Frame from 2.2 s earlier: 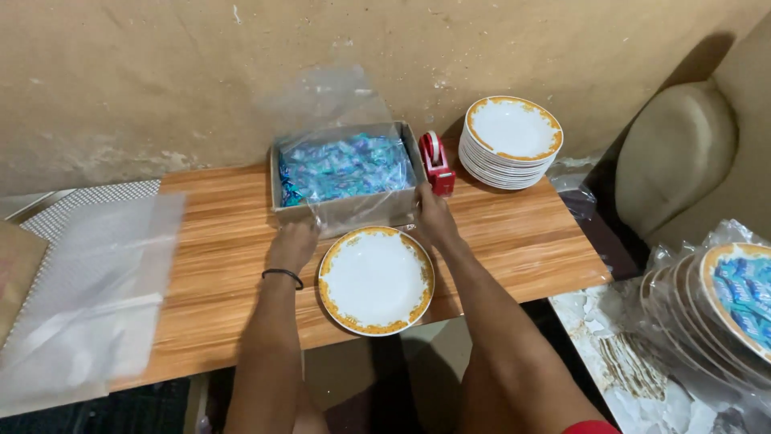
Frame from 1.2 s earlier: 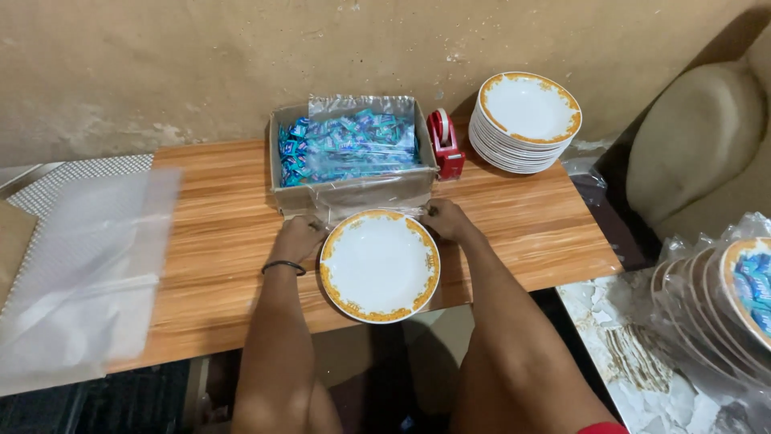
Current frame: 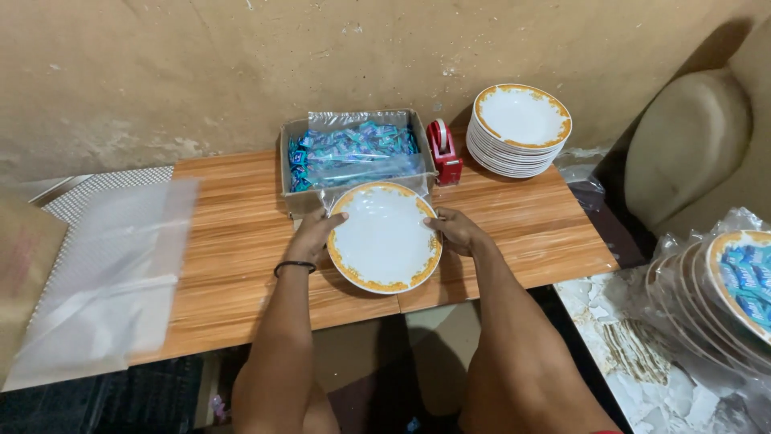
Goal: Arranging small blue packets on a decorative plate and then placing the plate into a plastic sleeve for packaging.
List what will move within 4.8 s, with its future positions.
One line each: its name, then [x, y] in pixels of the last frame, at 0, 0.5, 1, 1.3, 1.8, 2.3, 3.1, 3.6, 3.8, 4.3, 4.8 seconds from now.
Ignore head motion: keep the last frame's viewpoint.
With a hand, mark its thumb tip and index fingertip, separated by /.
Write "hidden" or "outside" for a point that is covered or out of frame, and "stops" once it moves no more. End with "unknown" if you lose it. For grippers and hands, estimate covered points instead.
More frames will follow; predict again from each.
white plate with gold patterned rim: [384, 237] [374, 213] [362, 201] [369, 181] [371, 176] [379, 200] [377, 195] [382, 231] [384, 234] [380, 243] [373, 254]
clear plastic sleeve: [367, 163] [364, 174] [355, 173] [360, 166] [362, 171] [361, 184] [369, 204] [376, 235] [379, 237] [377, 244] [370, 256]
left hand: [346, 219]/[342, 210] [343, 210]/[332, 204] [307, 187]/[307, 195] [326, 191]/[313, 192] [313, 168]/[317, 172] [299, 195]/[273, 169] [300, 181]/[309, 197] [313, 212]/[347, 223] [336, 222]/[333, 236] [344, 239]/[326, 242] [321, 191]/[309, 180]
right hand: [424, 218]/[428, 221] [423, 212]/[419, 199] [408, 209]/[406, 198] [417, 190]/[416, 177] [419, 187]/[421, 169] [431, 193]/[425, 180] [424, 203]/[427, 189] [427, 231]/[424, 215] [427, 233]/[425, 219] [419, 242]/[422, 235] [411, 182]/[413, 175]

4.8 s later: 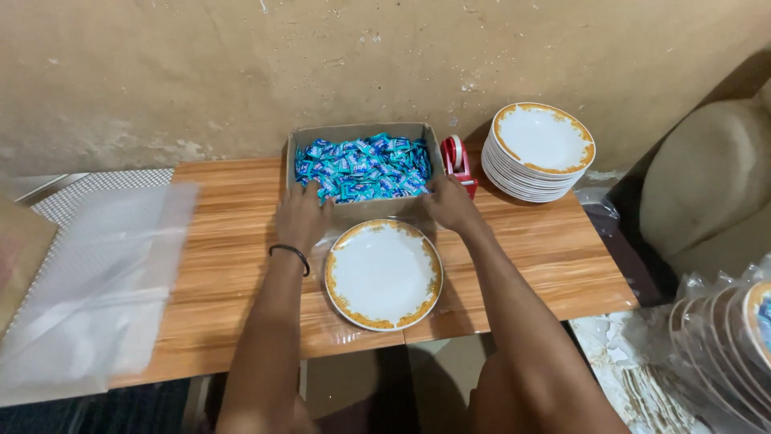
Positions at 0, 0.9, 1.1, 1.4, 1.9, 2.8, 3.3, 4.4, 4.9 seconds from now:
bunch of small blue packets: hidden hidden hidden hidden [314, 189] [352, 276] [378, 292] [361, 278] [355, 270]
bunch of small blue packets: hidden hidden hidden hidden hidden [405, 273] [384, 274] [378, 248] [378, 248]
left hand: [328, 201]/[317, 189] [347, 181]/[347, 166] [340, 175]/[333, 167] [339, 169]/[321, 169] [316, 174]/[313, 172] [353, 281]/[363, 274] [369, 293]/[381, 288] [323, 262]/[327, 245] [318, 225]/[316, 216]
right hand: [423, 197]/[425, 190] [380, 181]/[375, 173] [386, 162]/[384, 154] [393, 163]/[389, 154] [392, 166]/[384, 159] [408, 283]/[395, 284] [420, 278]/[394, 277] [369, 328]/[375, 315] [384, 213]/[385, 209]

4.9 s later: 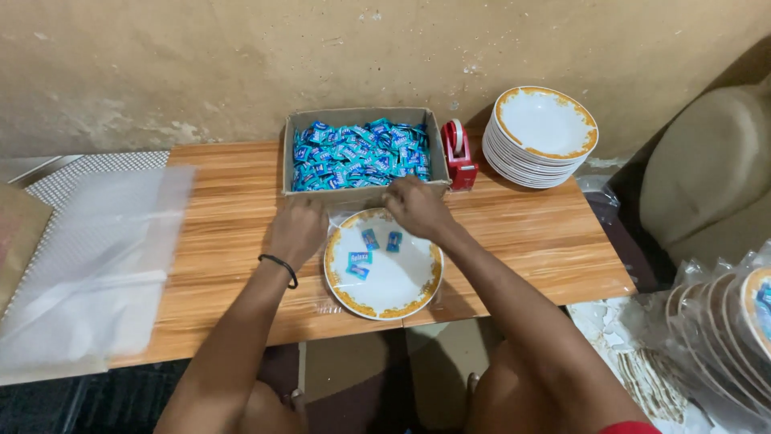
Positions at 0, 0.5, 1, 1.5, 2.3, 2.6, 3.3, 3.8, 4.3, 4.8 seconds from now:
bunch of small blue packets: hidden hidden hidden [321, 165] [291, 152] [288, 146] [324, 188] [362, 270] [380, 293] [379, 284]
bunch of small blue packets: hidden hidden hidden hidden [415, 151] [418, 147] [420, 153] [412, 256] [398, 287] [389, 282]
left hand: [319, 214]/[318, 205] [347, 190]/[332, 159] [341, 189]/[333, 176] [329, 166]/[323, 164] [302, 161]/[304, 146] [300, 147]/[294, 134] [323, 192]/[331, 165] [359, 273]/[372, 262] [369, 296]/[381, 289] [387, 314]/[361, 279]
right hand: [388, 202]/[389, 198] [383, 170]/[397, 158] [394, 173]/[392, 176] [409, 155]/[402, 147] [412, 157]/[403, 144] [416, 153]/[413, 126] [424, 157]/[419, 141] [426, 265]/[411, 257] [417, 304]/[403, 286] [407, 298]/[401, 294]

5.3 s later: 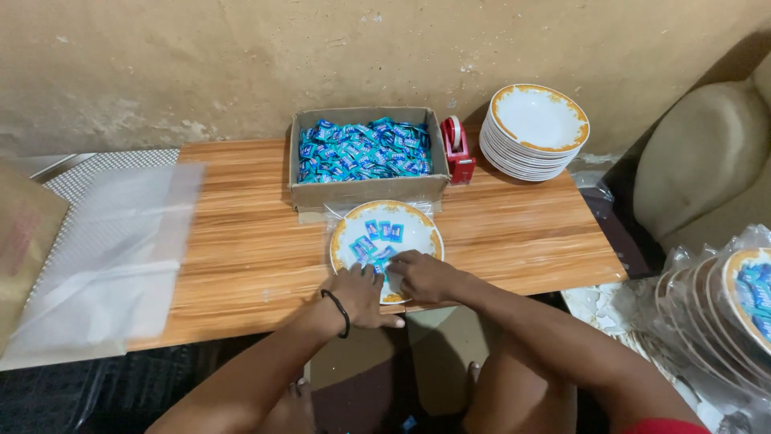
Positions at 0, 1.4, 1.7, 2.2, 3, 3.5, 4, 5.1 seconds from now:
bunch of small blue packets: hidden hidden hidden hidden [323, 165] [326, 215] [345, 246] [369, 260]
bunch of small blue packets: hidden hidden hidden hidden [418, 159] [417, 202] [402, 281] [384, 258]
left hand: [402, 323]/[375, 277] [369, 184]/[355, 160] [344, 164]/[350, 153] [325, 158]/[328, 161] [315, 152]/[316, 152] [332, 220]/[335, 219] [345, 256]/[354, 248] [355, 259]/[365, 258]
right hand: [406, 284]/[392, 269] [376, 181]/[371, 161] [389, 151]/[386, 143] [397, 157]/[391, 143] [409, 147]/[408, 142] [418, 203]/[405, 197] [409, 281]/[392, 275] [374, 294]/[381, 268]

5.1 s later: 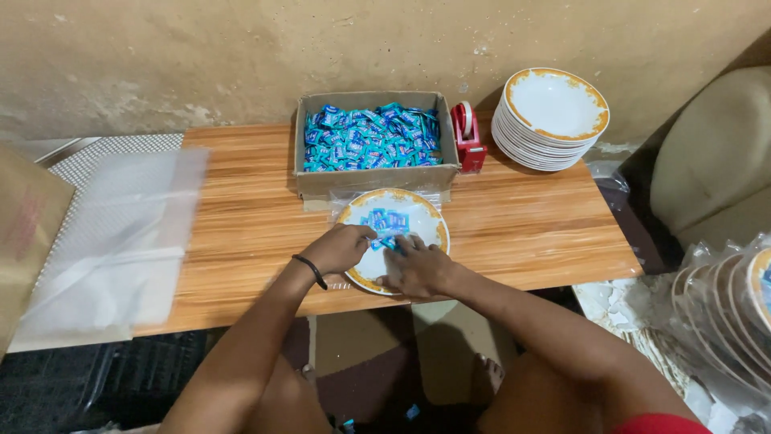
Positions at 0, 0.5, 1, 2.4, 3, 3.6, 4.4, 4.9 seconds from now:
bunch of small blue packets: [392, 242] [395, 245] [406, 231] [400, 230] [400, 230] [400, 230] hidden hidden
bunch of small blue packets: hidden hidden hidden hidden [332, 135] [339, 151] [373, 259] [380, 251]
bunch of small blue packets: hidden hidden hidden hidden [423, 134] [433, 144] [412, 263] [401, 247]
left hand: [361, 243]/[372, 242] [357, 245]/[366, 240] [363, 243]/[370, 238] [354, 135]/[354, 126] [334, 139]/[331, 128] [342, 156]/[343, 144] [367, 262]/[375, 256] [360, 261]/[365, 252]
right hand: [380, 278]/[388, 252] [373, 286]/[398, 255] [376, 271]/[400, 245] [394, 131]/[384, 130] [415, 128]/[416, 115] [429, 132]/[421, 126] [413, 257]/[405, 256] [403, 285]/[396, 269]

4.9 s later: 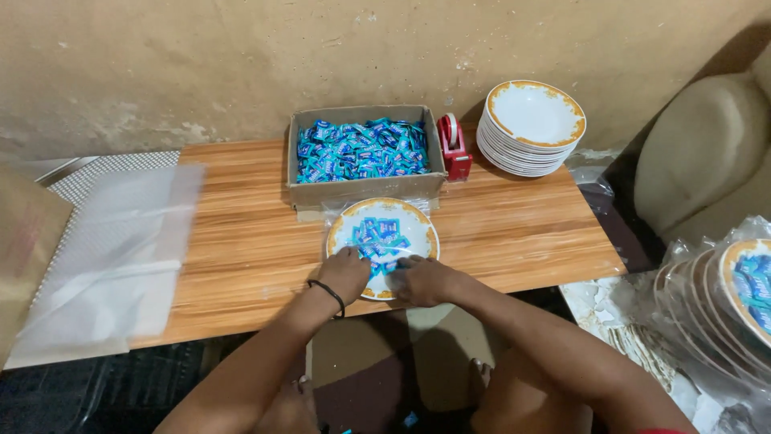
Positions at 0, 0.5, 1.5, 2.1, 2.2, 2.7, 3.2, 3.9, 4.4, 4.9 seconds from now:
bunch of small blue packets: [375, 264] [373, 259] [355, 248] stops
bunch of small blue packets: [395, 259] [404, 241] [405, 234] stops
bunch of small blue packets: hidden hidden hidden hidden hidden [324, 148] [314, 142] [308, 143] stops
left hand: [354, 273]/[360, 265] [364, 280]/[357, 265] [333, 157]/[323, 143] [347, 163]/[335, 154] [343, 163]/[338, 159] [324, 151]/[328, 145] [320, 145]/[316, 140] [314, 143]/[312, 132] stops
right hand: [397, 296]/[390, 281] [390, 288]/[384, 266] [402, 158]/[400, 143] [380, 162]/[395, 148] [381, 165]/[390, 161] [388, 144]/[382, 137] [388, 137]/[391, 124] [394, 137]/[395, 147] [396, 140]/[401, 147] [399, 134]/[397, 133]

